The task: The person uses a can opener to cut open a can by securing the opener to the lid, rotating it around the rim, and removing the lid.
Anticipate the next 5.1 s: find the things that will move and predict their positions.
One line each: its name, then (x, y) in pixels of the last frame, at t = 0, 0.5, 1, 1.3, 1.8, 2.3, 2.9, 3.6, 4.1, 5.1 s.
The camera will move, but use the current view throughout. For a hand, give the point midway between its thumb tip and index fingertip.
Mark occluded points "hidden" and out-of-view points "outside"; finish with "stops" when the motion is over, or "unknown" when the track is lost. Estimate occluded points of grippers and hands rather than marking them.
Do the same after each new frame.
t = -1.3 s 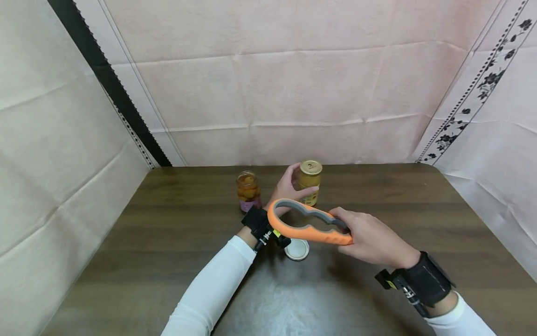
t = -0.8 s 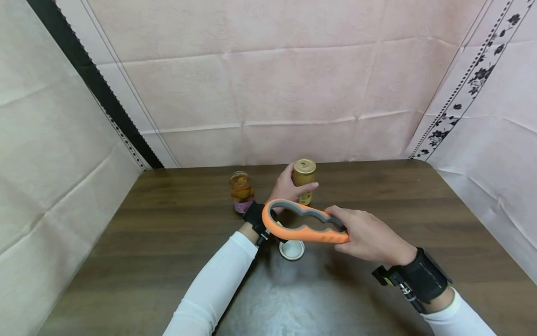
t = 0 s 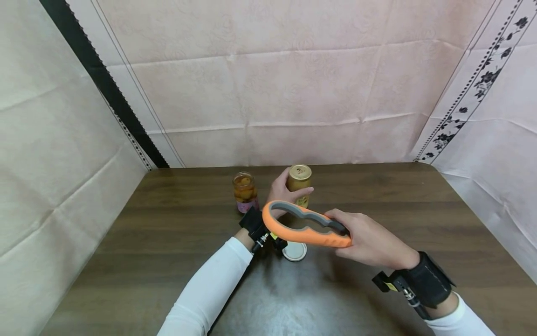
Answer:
orange and gray jar opener: (305, 226) (305, 227) (305, 230) (304, 230) (303, 230) (305, 223) (302, 225) (292, 229) (284, 229) (256, 230)
glass jar with yellow label: (300, 189) (297, 193) (291, 203) (285, 207) (271, 220) (264, 232) (262, 241) (262, 246) stops
gold metal jar lid: (300, 172) (299, 176) (292, 185) (284, 190) (270, 200) (262, 212) (260, 223) stops
left hand: (306, 180) (305, 184) (299, 196) (291, 199) (277, 209) (272, 219) (270, 231) (271, 235) (273, 238) (274, 233)
right hand: (326, 235) (326, 236) (325, 239) (324, 240) (323, 239) (324, 234) (320, 234) (314, 235) (307, 233) (288, 223)

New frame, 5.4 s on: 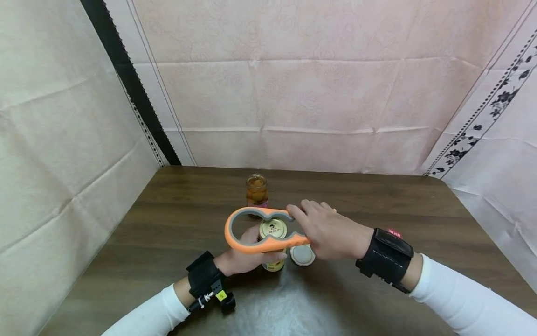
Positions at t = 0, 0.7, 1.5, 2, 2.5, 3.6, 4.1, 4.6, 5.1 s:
right hand: (296, 227) (295, 227) (296, 233) (299, 244) (293, 251) (296, 249) stops

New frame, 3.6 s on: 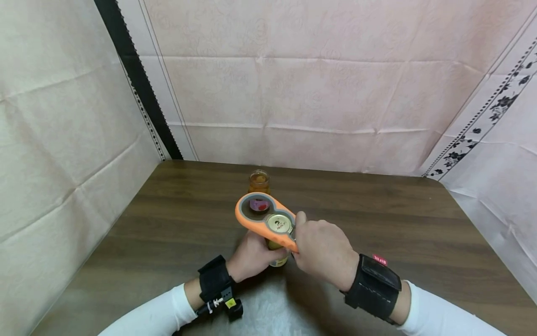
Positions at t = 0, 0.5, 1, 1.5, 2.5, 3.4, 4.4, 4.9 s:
right hand: (297, 244) (299, 243) (300, 241) (300, 241) (302, 240) (302, 234) (303, 227) (303, 226)

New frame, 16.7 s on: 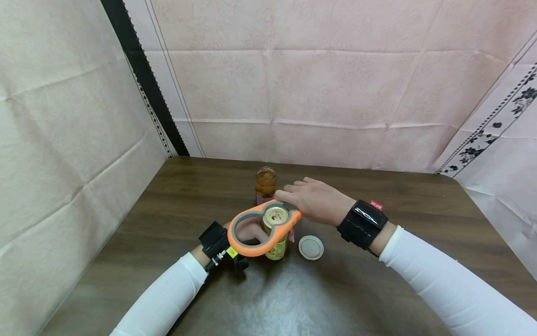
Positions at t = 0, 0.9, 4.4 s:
orange and gray jar opener: (265, 226) (265, 226) (270, 209)

